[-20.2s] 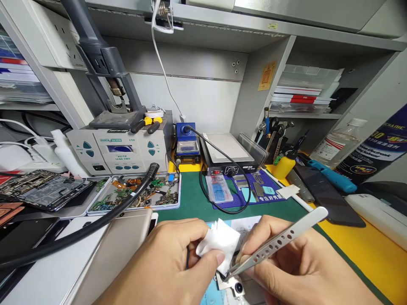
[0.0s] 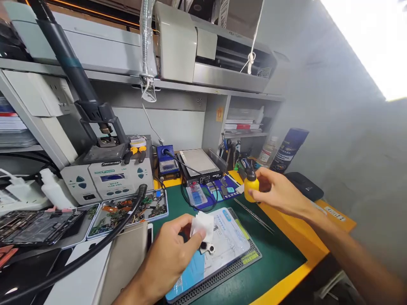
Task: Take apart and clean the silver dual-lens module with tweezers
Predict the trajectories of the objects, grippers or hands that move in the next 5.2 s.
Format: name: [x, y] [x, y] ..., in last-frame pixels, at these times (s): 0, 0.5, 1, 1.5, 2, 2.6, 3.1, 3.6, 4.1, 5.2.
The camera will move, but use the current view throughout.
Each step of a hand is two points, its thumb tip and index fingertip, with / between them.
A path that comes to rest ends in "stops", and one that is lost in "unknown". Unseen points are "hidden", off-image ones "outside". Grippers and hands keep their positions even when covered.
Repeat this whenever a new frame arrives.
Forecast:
perforated silver tweezers: [254, 216] [254, 216] [254, 216] [254, 216] [254, 216] [254, 216] [254, 216] [253, 217] [266, 206] [242, 223]
yellow bottle with black nozzle: [251, 187] [248, 235] [246, 233] [246, 234] [247, 233] [243, 167] [240, 171] stops
left hand: [211, 228]/[207, 236] [209, 230]/[207, 240] [208, 231]/[205, 243] [208, 231]/[203, 244] [209, 230]/[204, 243] [209, 230]/[205, 237] [210, 231]/[205, 236] [213, 229]/[207, 234] [211, 227]/[204, 233] unknown
right hand: [249, 189]/[249, 184] [258, 241]/[248, 238] [258, 239]/[248, 237] [258, 238]/[247, 235] [256, 240]/[246, 235] [242, 166]/[243, 163] [238, 169]/[239, 166] [256, 223]/[253, 220] [259, 215]/[254, 215] [226, 233]/[229, 235]

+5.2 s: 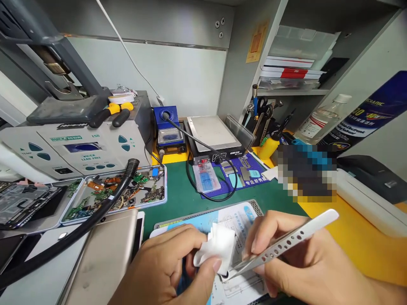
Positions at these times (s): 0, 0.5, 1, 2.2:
right hand: [252, 257]/[255, 256] [247, 262]/[254, 264] [244, 258]/[249, 259] [247, 261]/[254, 266]

